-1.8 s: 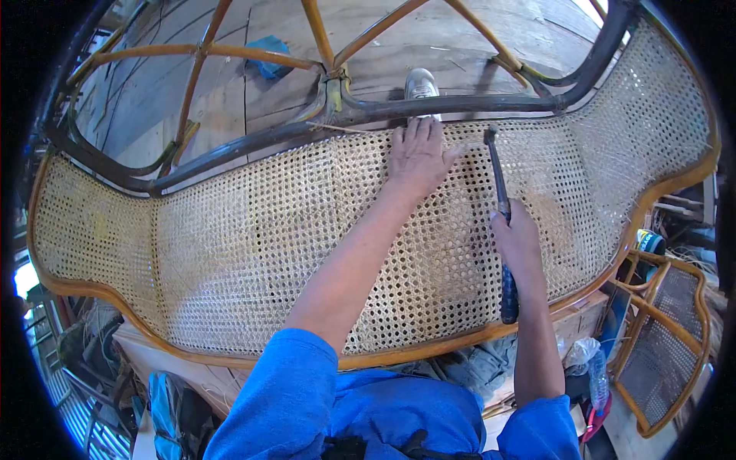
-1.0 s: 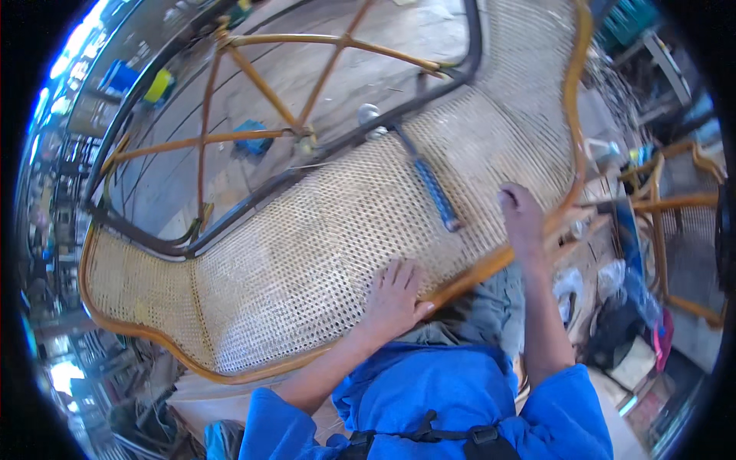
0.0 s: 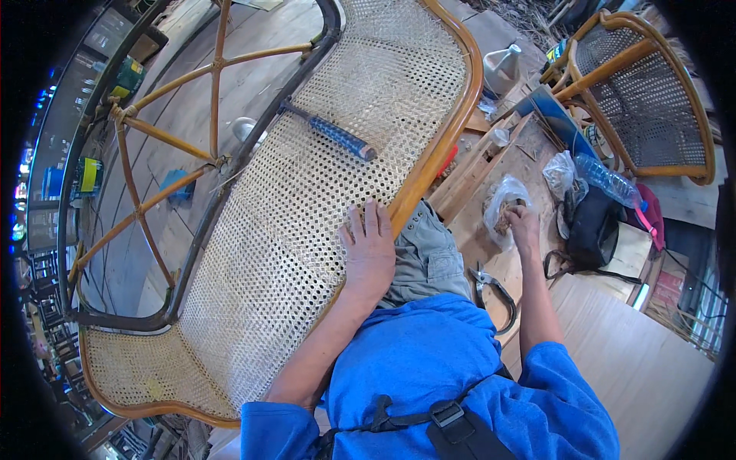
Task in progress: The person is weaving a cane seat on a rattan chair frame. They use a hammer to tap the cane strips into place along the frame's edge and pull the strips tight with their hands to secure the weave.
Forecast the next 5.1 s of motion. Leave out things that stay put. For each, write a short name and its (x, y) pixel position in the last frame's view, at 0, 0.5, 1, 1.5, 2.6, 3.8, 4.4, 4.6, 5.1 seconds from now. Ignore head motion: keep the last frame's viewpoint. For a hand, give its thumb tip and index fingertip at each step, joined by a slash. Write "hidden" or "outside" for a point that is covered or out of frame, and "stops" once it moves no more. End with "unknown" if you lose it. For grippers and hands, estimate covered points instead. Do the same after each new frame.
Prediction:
black-handled scissors: (495, 296) (495, 296) hidden hidden hidden (507, 291) (481, 282) (478, 282) (501, 281)
bunch of small wooden pegs: hidden (527, 212) (410, 232) (397, 227) (380, 235) hidden hidden hidden hidden
left hand: (383, 243)/(377, 208) (393, 239)/(376, 207) (384, 207)/(425, 206) (376, 206)/(403, 206) (368, 218)/(375, 232) (443, 246)/(440, 250) (449, 247)/(451, 252) stops
right hand: (506, 213)/(507, 210) (525, 211)/(522, 218) (411, 229)/(408, 226) (401, 229)/(397, 223) (380, 207)/(377, 208) (500, 289)/(504, 272) (457, 271)/(466, 267) (455, 268)/(462, 265) (487, 269)/(495, 273)

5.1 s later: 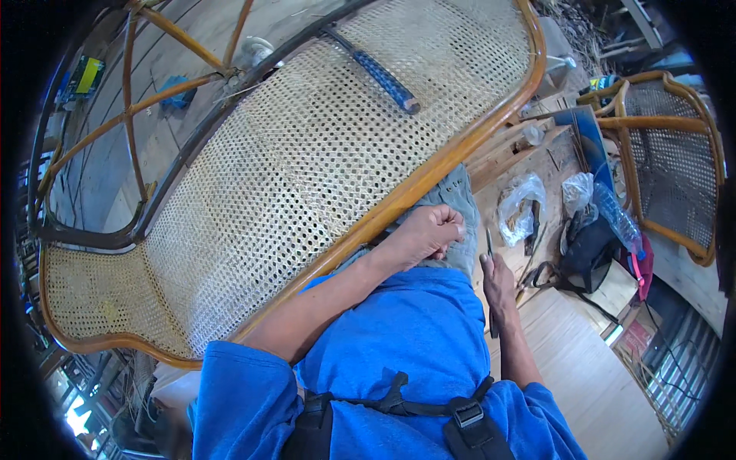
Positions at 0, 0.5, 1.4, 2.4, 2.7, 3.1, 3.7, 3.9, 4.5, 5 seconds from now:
thin cane strip: (243, 91) (243, 91) (250, 93) (252, 93) (255, 89) (257, 88) (256, 92) (233, 100) stops
left hand: (465, 230)/(463, 231) (421, 202)/(421, 202) (234, 98)/(235, 102) (239, 96)/(236, 103) (242, 91)/(239, 96) (241, 92)/(240, 97) (235, 95)/(236, 100) (201, 117)/(227, 106) (211, 122)/(228, 100) (221, 123)/(226, 120)
right hand: (483, 257)/(488, 264) (436, 197)/(429, 190) (273, 78)/(270, 75) (274, 79)/(269, 77) (270, 80)/(268, 77) (279, 80)/(270, 80) (281, 82)/(273, 81) (273, 74)/(268, 72) (241, 110)/(236, 106) (264, 79)/(262, 77)

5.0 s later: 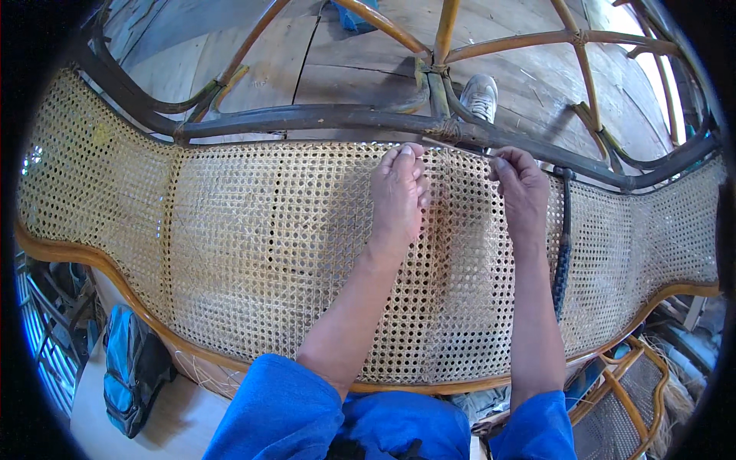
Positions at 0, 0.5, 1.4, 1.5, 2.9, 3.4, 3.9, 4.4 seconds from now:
thin cane strip: (449, 146) (455, 146) (452, 145) (451, 144) (463, 154) (466, 155) (458, 149) (460, 151)
left hand: (414, 149)/(421, 153) (441, 147)/(432, 148) (440, 145)/(424, 144) (439, 143)/(423, 142) (453, 153)/(442, 152) stops
right hand: (494, 162)/(493, 153) (490, 149)/(490, 143) (487, 153)/(488, 146) (486, 154)/(487, 147) (485, 161)/(477, 147) (485, 164)/(479, 149) (484, 160)/(479, 144) (561, 259)/(569, 247)

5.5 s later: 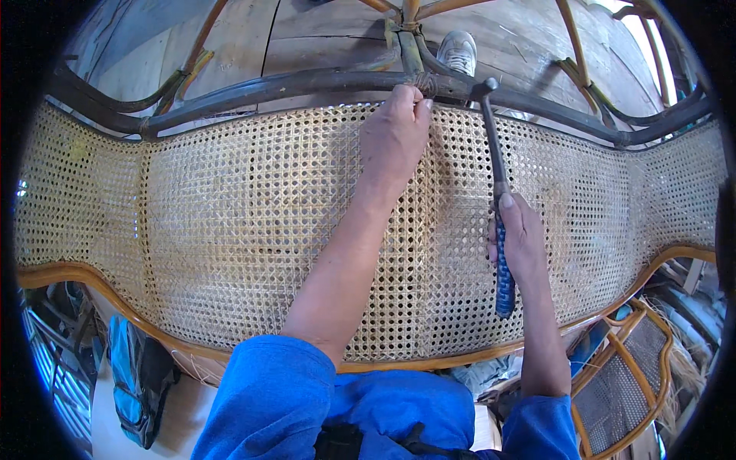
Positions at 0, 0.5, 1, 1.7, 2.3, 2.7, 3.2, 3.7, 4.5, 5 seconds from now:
hammer with blue grip: (501, 198) (492, 200) (498, 194) (497, 195) (519, 210) (531, 195) stops
left hand: (427, 105)/(416, 103) (429, 104)/(416, 99) (428, 104)/(417, 97) (426, 104)/(413, 88) (419, 98)/(406, 88) (415, 102)/(486, 124) (448, 121)/(496, 142) (478, 148)/(488, 147) (408, 102)/(390, 99) (420, 86)/(409, 84)
right hand: (506, 194)/(493, 217) (496, 194)/(486, 217) (502, 191)/(493, 218) (499, 187)/(490, 216) (513, 216)/(521, 217) (515, 189)/(522, 169) (485, 168)/(485, 154) (493, 168)/(492, 156) (469, 108)/(472, 103) (461, 111)/(459, 100)

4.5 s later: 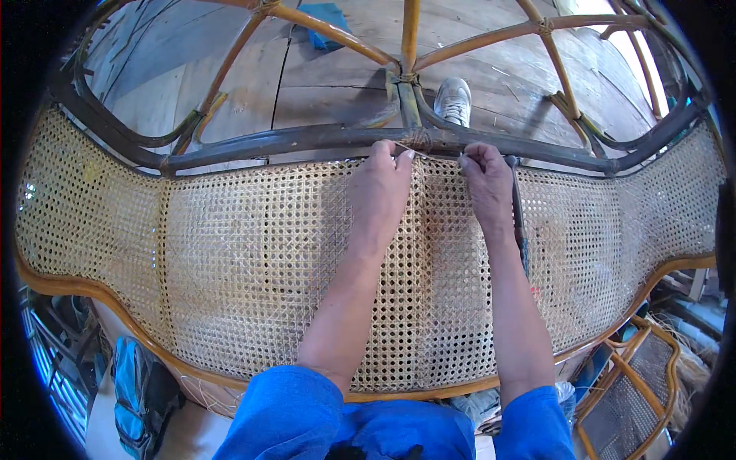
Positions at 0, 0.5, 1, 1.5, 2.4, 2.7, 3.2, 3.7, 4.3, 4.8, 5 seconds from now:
thin cane strip: (423, 154) (428, 148) (430, 153) (431, 154) (431, 156) (432, 155) (431, 156) (433, 156) stops
left hand: (407, 154)/(391, 150) (417, 138)/(408, 136) (419, 145)/(414, 146) (417, 143)/(410, 144) (424, 147)/(415, 147) (425, 144)/(418, 143) (424, 146)/(415, 148) (427, 151)/(419, 149) (438, 159)/(426, 156) stops
right hand: (462, 156)/(465, 151) (456, 159)/(453, 149) (455, 160)/(449, 151) (456, 159)/(452, 151) (453, 161)/(448, 151) (453, 159)/(449, 151) (456, 158)/(451, 150) (453, 159)/(448, 148) (454, 157)/(451, 145) (455, 162)/(446, 151) (457, 164)/(446, 151)

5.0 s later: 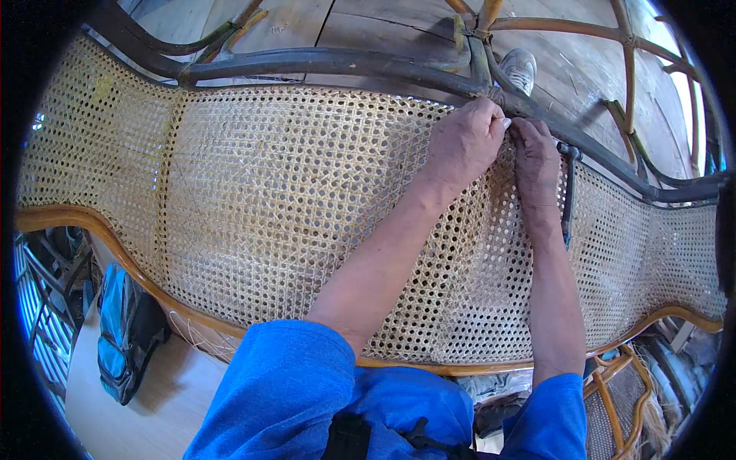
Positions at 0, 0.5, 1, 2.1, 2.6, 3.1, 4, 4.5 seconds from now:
hammer with blue grip: (567, 224) (567, 224) (568, 240) (541, 218) (545, 215) (547, 221) (583, 230) (589, 228)
bunch of small wooden pegs: hidden hidden hidden hidden hidden hidden (497, 121) (533, 146)
thin cane strip: (509, 124) (504, 121) (498, 118) (496, 115) (499, 117) (492, 115) (489, 112) (487, 110)
left hand: (505, 122)/(495, 116) (499, 115)/(490, 110) (493, 106)/(480, 107) (482, 106)/(481, 96) (484, 108)/(480, 97) (486, 94)/(470, 83) (501, 122)/(504, 102) (514, 113)/(536, 122)
right hand: (519, 137)/(512, 120) (517, 137)/(511, 125) (562, 234)/(574, 222) (531, 203)/(538, 217) (536, 202)/(539, 219) (537, 201)/(539, 218) (575, 231)/(587, 219) (551, 175)/(562, 155)

